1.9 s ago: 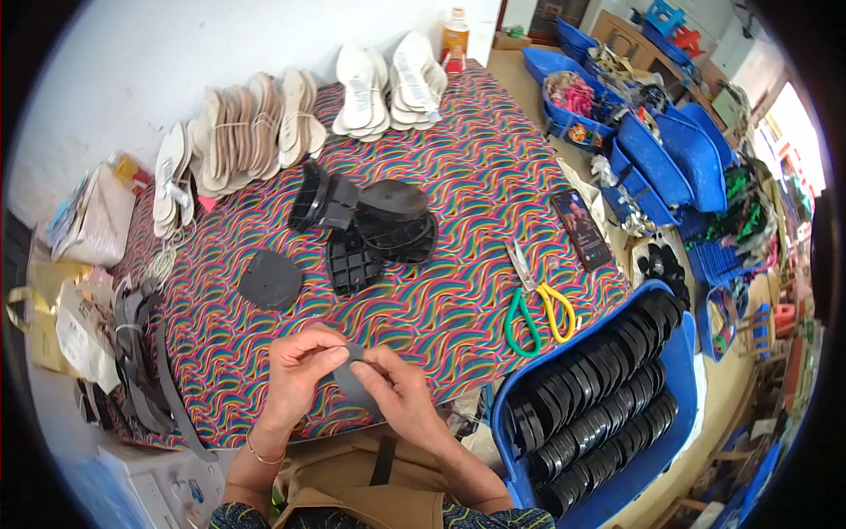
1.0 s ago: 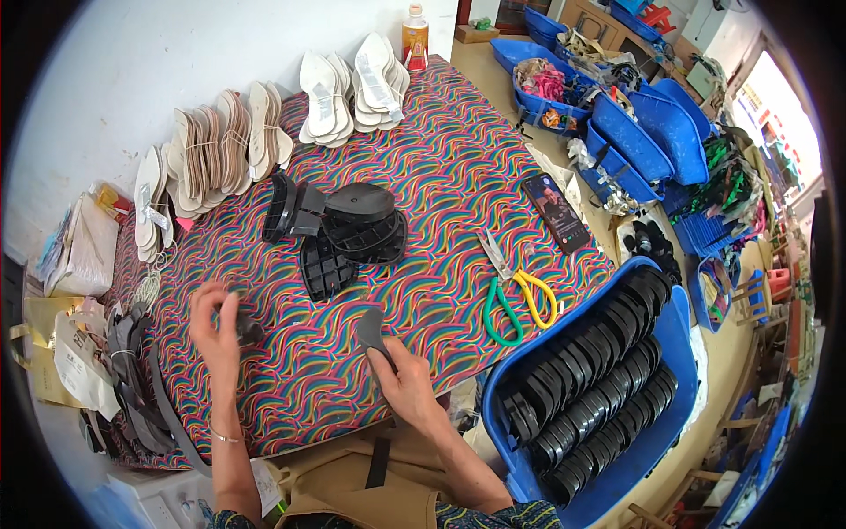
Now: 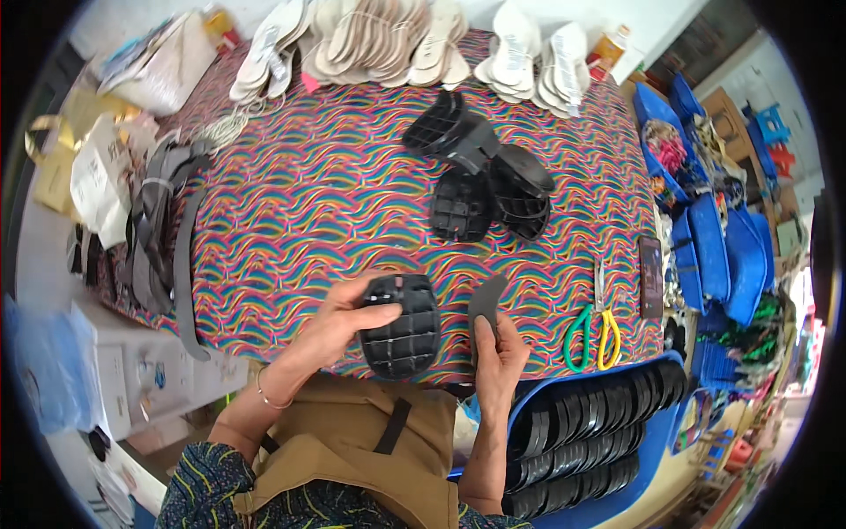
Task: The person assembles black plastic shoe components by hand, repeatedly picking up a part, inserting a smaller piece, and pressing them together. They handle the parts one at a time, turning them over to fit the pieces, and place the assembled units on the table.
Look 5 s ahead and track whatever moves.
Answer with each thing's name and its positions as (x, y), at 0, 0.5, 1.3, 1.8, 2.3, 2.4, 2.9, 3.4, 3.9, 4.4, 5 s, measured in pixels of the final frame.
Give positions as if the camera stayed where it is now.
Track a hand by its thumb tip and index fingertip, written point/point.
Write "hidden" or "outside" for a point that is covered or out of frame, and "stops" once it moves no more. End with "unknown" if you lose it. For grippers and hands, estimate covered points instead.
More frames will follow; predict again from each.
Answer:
black plastic heel block: (399, 327) (420, 337) (422, 335) (422, 320) (420, 322) (418, 317) (438, 368) (403, 390) (429, 368) (427, 391) (406, 402)
black strip with gray backing: (481, 321) (474, 334) (473, 338) (471, 349) (462, 356) (459, 353) (453, 329) (411, 358) (439, 368) (472, 383) (447, 384)
left hand: (397, 310)/(408, 285) (437, 315)/(447, 305) (438, 308)/(451, 298) (443, 289)/(451, 285) (430, 290)/(437, 279) (422, 288)/(428, 271) (352, 335)/(375, 288) (422, 404)/(447, 345) (411, 376)/(458, 317) (413, 395)/(466, 336) (401, 393)/(423, 359)
right hand: (480, 324)/(479, 311) (472, 327)/(474, 304) (474, 349)/(472, 318) (465, 369)/(456, 351) (457, 373)/(455, 351) (450, 368)/(448, 344) (479, 363)/(481, 335) (432, 382)/(438, 360) (483, 373)/(458, 364) (531, 375)/(529, 368) (499, 400)/(507, 387)

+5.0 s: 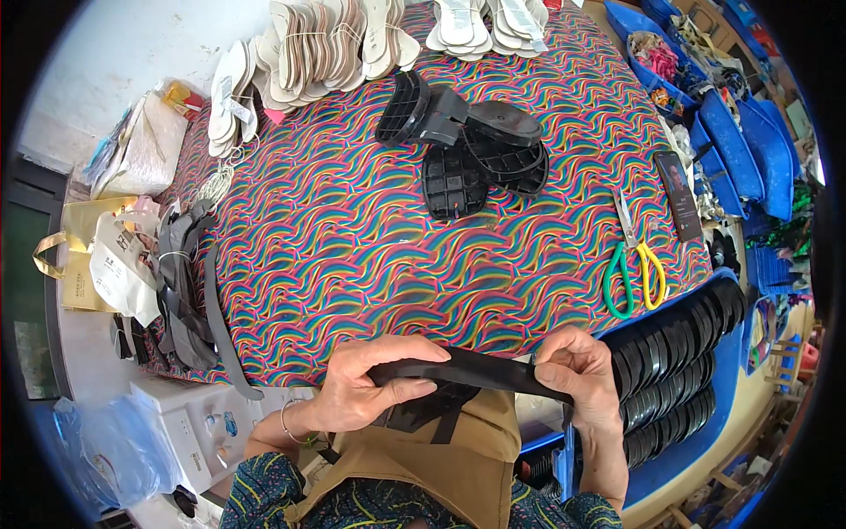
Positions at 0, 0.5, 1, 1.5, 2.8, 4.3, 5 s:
black plastic heel block: (426, 399) (429, 373) (442, 347) (470, 326) (487, 310) (475, 318) (476, 326)
black strip with gray backing: (476, 369) (468, 334) (468, 292) (490, 265) (515, 261) (488, 265) (497, 273)
left hand: (430, 388)/(441, 350) (430, 358)/(427, 315) (446, 326)/(438, 283) (474, 306)/(469, 262) (484, 295)/(486, 256) (472, 297)/(453, 262) (484, 307)/(471, 266)
right hand: (537, 373)/(543, 357) (503, 374)/(510, 361) (490, 349)/(494, 343) (516, 328)/(513, 311) (503, 354)/(499, 324) (510, 319)/(512, 291) (515, 307)/(516, 297)

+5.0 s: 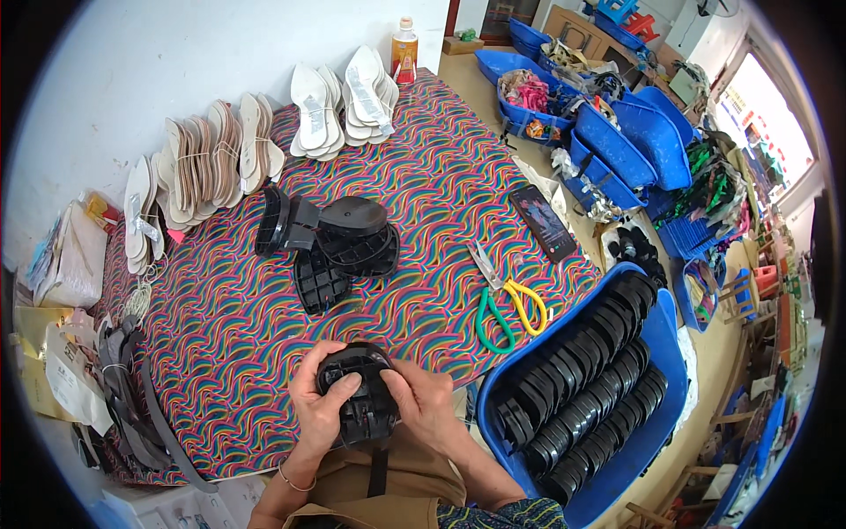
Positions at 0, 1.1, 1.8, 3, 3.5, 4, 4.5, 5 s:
black plastic heel block: (360, 394) (394, 365) (403, 382) (381, 385) (371, 404) (370, 395) (362, 362) (378, 377)
black strip with gray backing: (365, 348) (397, 320) (407, 336) (386, 341) (378, 358) (371, 348) (364, 357) (378, 382)
left hand: (359, 377)/(342, 347) (350, 375)/(367, 359) (370, 351)/(379, 337) (381, 374)/(371, 325) (380, 390)/(380, 338) (375, 378)/(364, 329) (361, 372)/(353, 347) (368, 388)/(376, 365)
right hand: (389, 371)/(388, 363) (428, 349)/(428, 337) (438, 357)/(431, 351) (425, 357)/(415, 340) (402, 370)/(405, 363) (403, 358)/(396, 338) (386, 370)/(390, 327) (397, 384)/(398, 356)

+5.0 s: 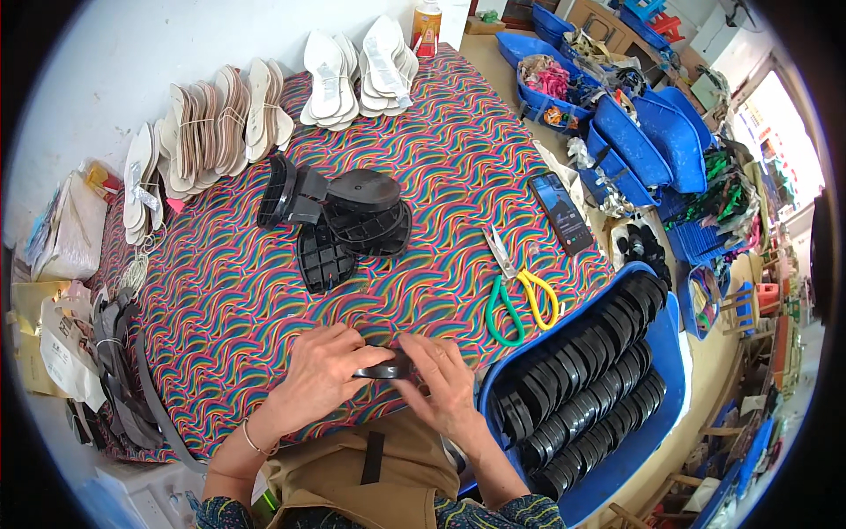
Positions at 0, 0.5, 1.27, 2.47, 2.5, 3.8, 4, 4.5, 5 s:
black plastic heel block: (382, 364) (376, 367) (385, 366) (369, 357) (369, 356) (373, 337) (383, 336) (368, 340) (384, 339)
black strip with gray backing: (382, 369) (375, 372) (384, 368) (367, 351) (367, 350) (373, 314) (393, 374) (366, 335) (384, 338)
left hand: (370, 374)/(381, 351) (376, 370)/(375, 314) (366, 364)/(364, 304) (354, 360)/(348, 337) (354, 360)/(348, 337) (336, 324)/(327, 315) (365, 345)/(341, 296) (347, 356)/(345, 306) (360, 357)/(371, 332)
right hand: (401, 372)/(406, 344) (386, 386)/(379, 359) (380, 380)/(372, 342) (376, 368)/(370, 337) (375, 368)/(370, 337) (389, 329)/(389, 309) (420, 321)/(409, 306) (399, 350)/(396, 317) (396, 343)/(400, 328)

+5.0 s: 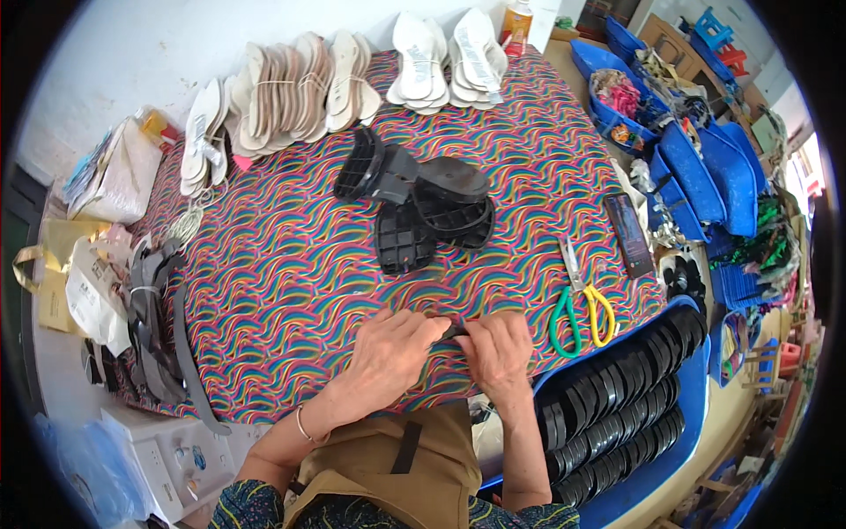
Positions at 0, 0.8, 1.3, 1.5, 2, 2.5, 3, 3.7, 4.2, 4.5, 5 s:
black plastic heel block: (451, 331) (435, 332) (432, 334) (427, 333) (396, 335) (457, 329) (443, 340) (427, 356) (419, 361) (414, 366) (415, 357)
black strip with gray backing: (451, 329) (438, 328) (436, 329) (431, 328) (396, 328) (453, 274) (437, 292) (423, 315) (420, 322) (412, 329) (404, 316)
left hand: (423, 345)/(442, 322) (431, 335)/(441, 318) (429, 336)/(441, 316) (430, 332)/(436, 314) (403, 343)/(406, 320) (401, 361)/(412, 333) (391, 347)/(396, 344) (391, 329)/(409, 321) (399, 347)/(413, 327) (398, 353)/(408, 345) (388, 374)/(413, 316)
right hand: (459, 336)/(469, 322) (451, 333)/(471, 337) (449, 336)/(468, 345) (444, 335)/(464, 346) (470, 347)/(460, 364) (499, 324)/(470, 314) (477, 351)/(480, 328) (476, 348)/(450, 336) (458, 347)/(440, 342) (450, 347)/(436, 343) (466, 334)/(445, 325)

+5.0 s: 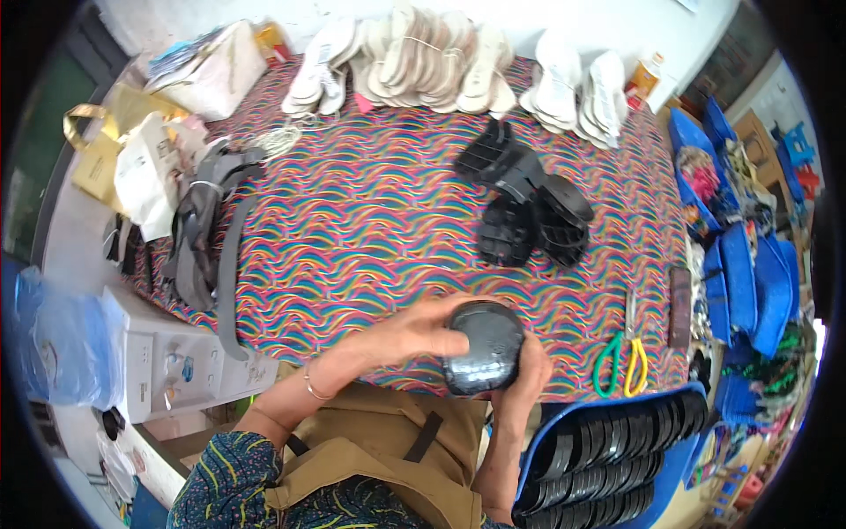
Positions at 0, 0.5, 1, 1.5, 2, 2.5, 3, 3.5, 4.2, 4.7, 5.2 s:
black plastic heel block: (481, 348) (343, 223) (305, 233) stops
black strip with gray backing: (489, 305) (361, 209) hidden hidden hidden hidden hidden hidden hidden hidden hidden
black strip with gray backing: hidden hidden hidden hidden (425, 326) (478, 328) (453, 330) (460, 329) (476, 346) (465, 338) (471, 331)
black strip with gray backing: hidden hidden hidden hidden (433, 359) (474, 342) (437, 349) (438, 353) (266, 232) (249, 242) (249, 242)
left hand: (470, 354)/(499, 308) (375, 264)/(336, 184) (240, 242)/(225, 229) (215, 233)/(205, 212) (417, 314)/(437, 302) (462, 335)/(476, 316) (448, 325)/(466, 313) (447, 329)/(462, 313) (242, 217)/(249, 201) (337, 261)/(347, 254) (464, 307)/(469, 293)
right hand: (533, 341)/(513, 328) (469, 316)/(462, 306) (459, 318)/(455, 308) (443, 317)/(444, 303) (454, 321)/(452, 315) (484, 321)/(501, 323) (477, 315)/(478, 315) (472, 314)/(474, 313) (504, 315)/(501, 311) (475, 322)/(482, 318) (478, 316)/(489, 314)

